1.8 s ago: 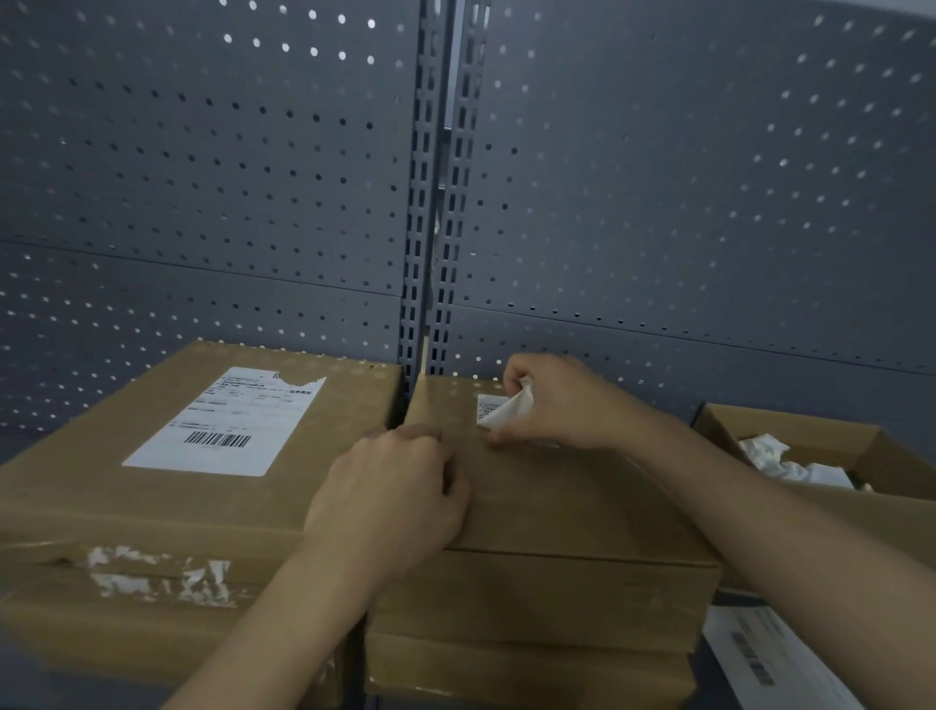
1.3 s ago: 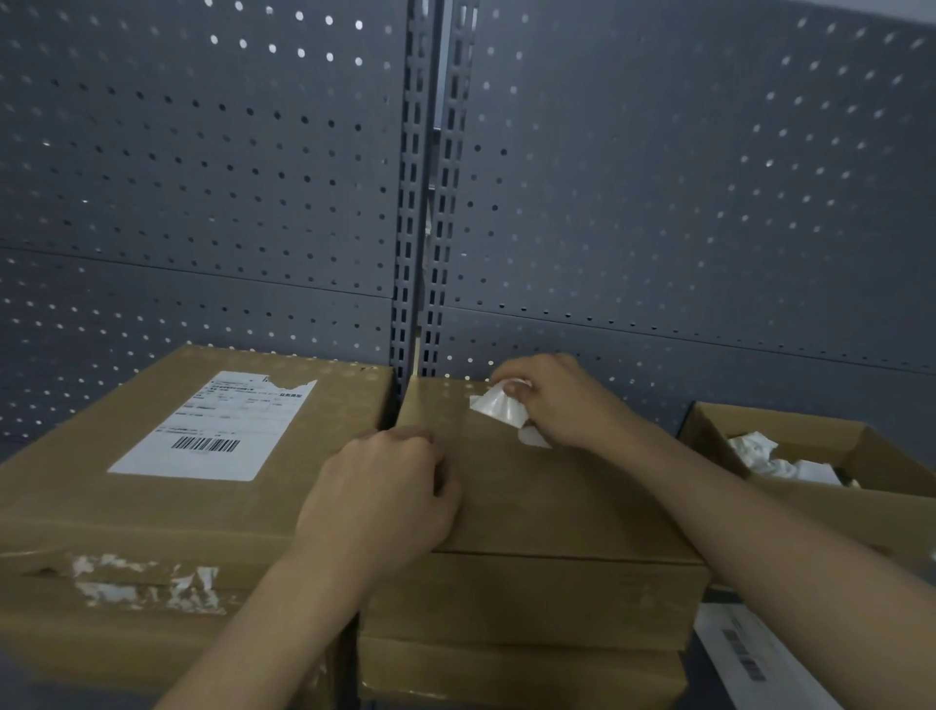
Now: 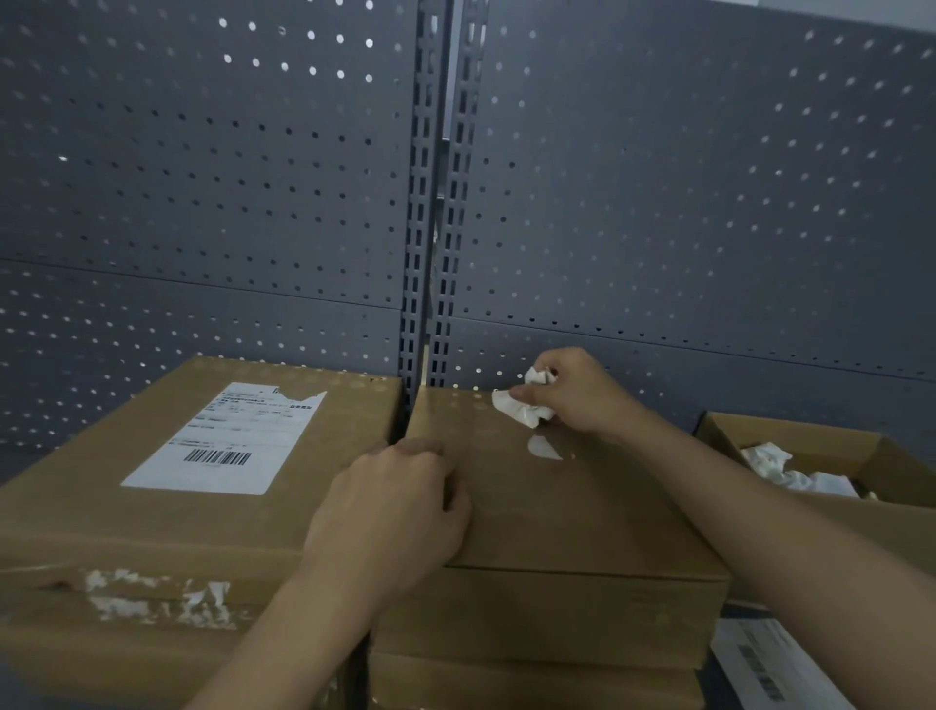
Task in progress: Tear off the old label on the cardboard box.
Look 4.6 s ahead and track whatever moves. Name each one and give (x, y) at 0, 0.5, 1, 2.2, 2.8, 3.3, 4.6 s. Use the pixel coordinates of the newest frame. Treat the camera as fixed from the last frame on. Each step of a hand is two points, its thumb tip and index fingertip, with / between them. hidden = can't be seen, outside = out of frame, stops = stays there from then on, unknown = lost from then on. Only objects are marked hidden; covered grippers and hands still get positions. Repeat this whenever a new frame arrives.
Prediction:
old torn white label: (524, 400) (561, 358) (583, 405) (573, 428) (568, 437) (569, 436) hidden
left hand: (460, 477)/(447, 473) (462, 476)/(451, 470) (466, 477)/(451, 474) (490, 461)/(482, 465) stops
right hand: (512, 390)/(534, 397) (573, 345)/(559, 349) (585, 378)/(567, 373) (553, 431)/(566, 441) (560, 434)/(567, 446) (563, 433)/(564, 446) (541, 441)/(555, 446)

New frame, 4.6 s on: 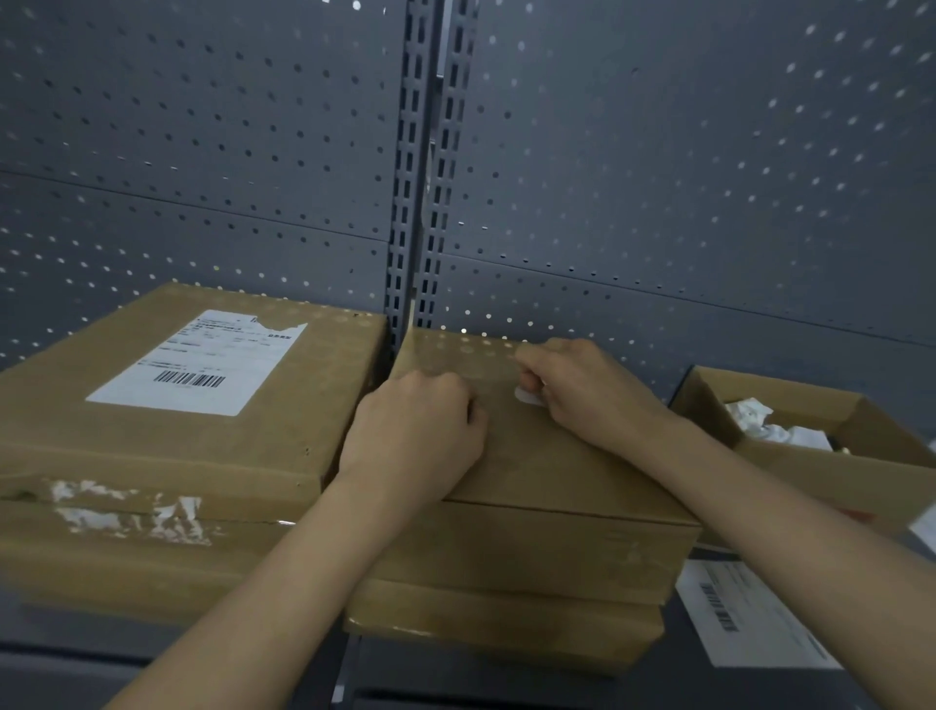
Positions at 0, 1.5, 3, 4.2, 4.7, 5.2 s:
old torn white label: hidden hidden (568, 360) (769, 410) (754, 418) (751, 414)
left hand: (474, 395)/(467, 407) (472, 391)/(467, 405) (471, 395)/(465, 406) (516, 403)/(498, 400) (507, 404)/(494, 396) (511, 404)/(493, 394)
right hand: (526, 382)/(540, 386) (540, 374)/(539, 380) (536, 350)/(550, 371) (823, 412)/(801, 417) (775, 418)/(796, 418) (781, 420)/(802, 427)

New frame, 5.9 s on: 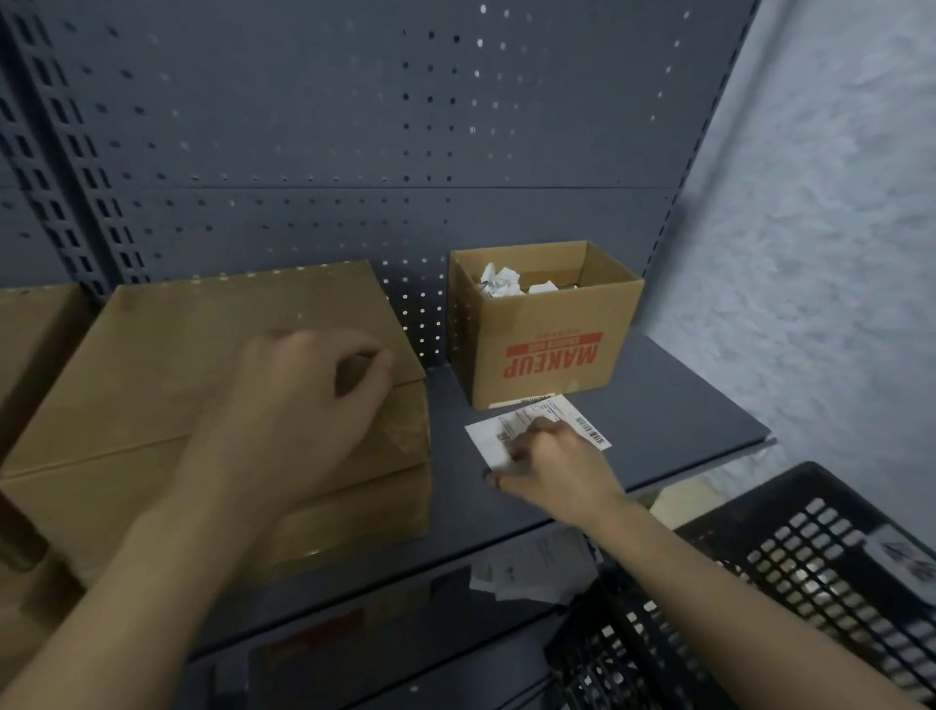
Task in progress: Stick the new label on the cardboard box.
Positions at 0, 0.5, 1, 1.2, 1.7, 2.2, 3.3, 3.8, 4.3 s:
new barcode shipping label: (534, 429) (575, 433) (579, 459) (574, 461) (574, 442) (569, 456) (594, 462) (588, 464) (585, 465)
left hand: (386, 355)/(392, 372) (574, 430)/(573, 441) (547, 432)/(539, 456) (546, 413)/(549, 438) (545, 450)/(543, 419) (547, 392)/(559, 392) (571, 416)/(580, 423) (580, 427)/(594, 435) (576, 424)/(588, 428)
right hand: (488, 473)/(516, 462) (568, 462)/(577, 479) (615, 470)/(602, 461) (618, 468)/(603, 460) (636, 418)/(638, 401) (611, 427)/(618, 372) (596, 416)/(596, 419) (584, 418)/(592, 434) (588, 425)/(585, 428)

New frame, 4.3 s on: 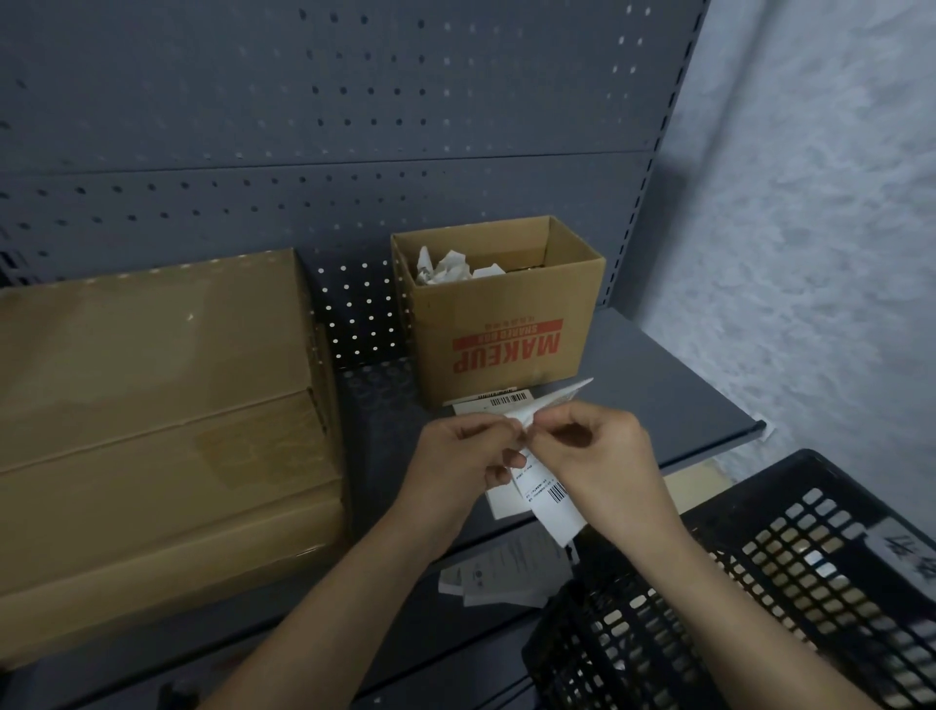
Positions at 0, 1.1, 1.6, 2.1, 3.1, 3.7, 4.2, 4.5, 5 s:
new barcode shipping label: (538, 471) (500, 513) (514, 520) (528, 516) (550, 423) (601, 408) (643, 318) (657, 265) (639, 289)
white label backing paper: hidden hidden hidden hidden (516, 478) (514, 483) (501, 458) (499, 463) (494, 479)
left hand: (520, 429)/(532, 434) (506, 415)/(528, 429) (508, 423)/(528, 441) (508, 431)/(521, 446) (476, 426)/(480, 434) (475, 429)/(480, 434) (473, 425)/(471, 434) (468, 430)/(471, 442) (457, 421)/(458, 441)
right hand: (533, 431)/(527, 435) (522, 434)/(505, 415) (521, 440)/(505, 429) (529, 446)/(531, 443) (611, 415)/(613, 413) (690, 357)/(702, 366) (735, 242)/(736, 242) (784, 166)/(801, 159) (751, 190)/(766, 179)

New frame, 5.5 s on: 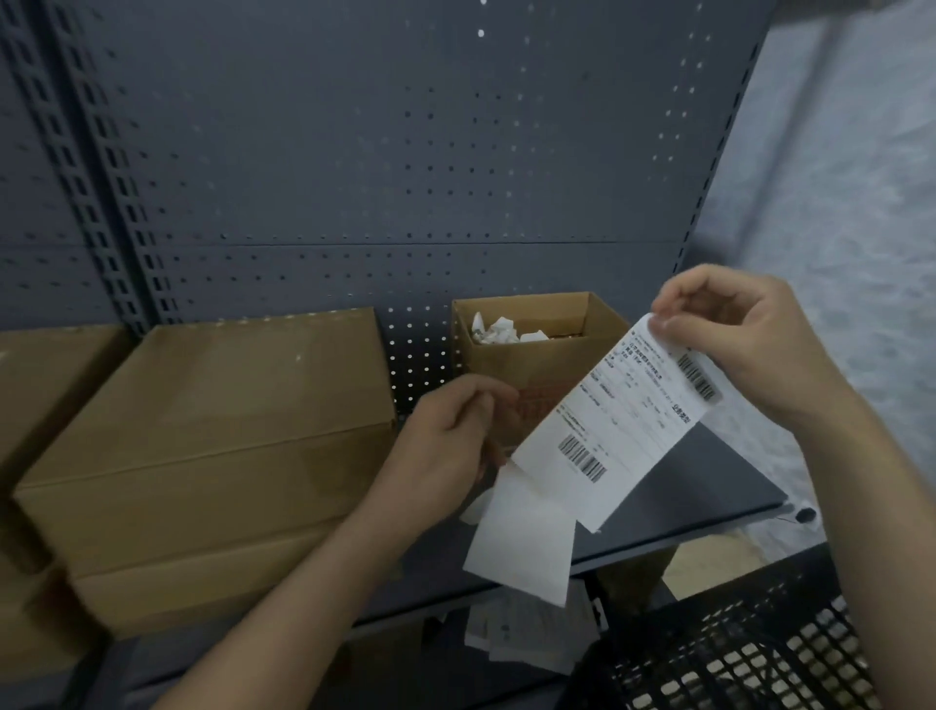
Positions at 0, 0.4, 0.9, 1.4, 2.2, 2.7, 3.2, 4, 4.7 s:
new barcode shipping label: (614, 422) (513, 419) (299, 329) (222, 324) (228, 341) (232, 345) (241, 350) (252, 377) (275, 383)
left hand: (486, 390)/(520, 404) (481, 397)/(479, 410) (237, 326)/(250, 335) (174, 344)/(180, 342) (203, 387)/(186, 357) (212, 413)/(192, 358) (214, 408)/(185, 343) (232, 370)/(240, 370) (242, 344)/(241, 340)
right hand: (649, 324)/(655, 318) (518, 319)/(520, 305) (400, 248)/(397, 258) (281, 337)/(278, 330) (272, 379)/(280, 352) (274, 391)/(280, 356) (274, 391)/(325, 296) (256, 367)/(256, 370) (264, 331)/(274, 327)

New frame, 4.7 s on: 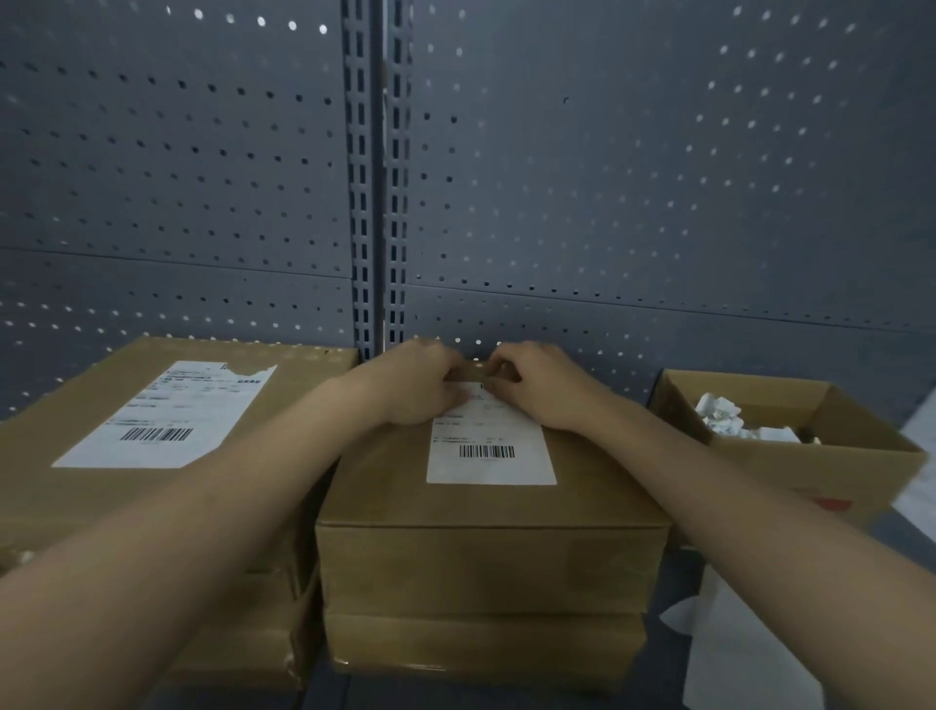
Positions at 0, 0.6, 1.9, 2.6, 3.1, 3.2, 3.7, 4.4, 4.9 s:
flat brown cardboard box: (494, 490) (494, 490) (494, 490) (535, 520) (652, 618) outside outside outside outside
new barcode shipping label: (490, 435) (479, 438) (496, 436) (530, 467) (654, 575) (731, 653) outside outside outside
left hand: (468, 391)/(459, 384) (450, 423)/(444, 418) (464, 419)/(428, 379) (459, 454)/(426, 453) (531, 532)/(482, 416) (580, 584)/(522, 439) outside outside outside
right hand: (485, 379)/(489, 374) (485, 410)/(485, 395) (541, 413)/(585, 371) (621, 456)/(612, 483) (847, 618)/(808, 594) outside/(934, 701) unknown

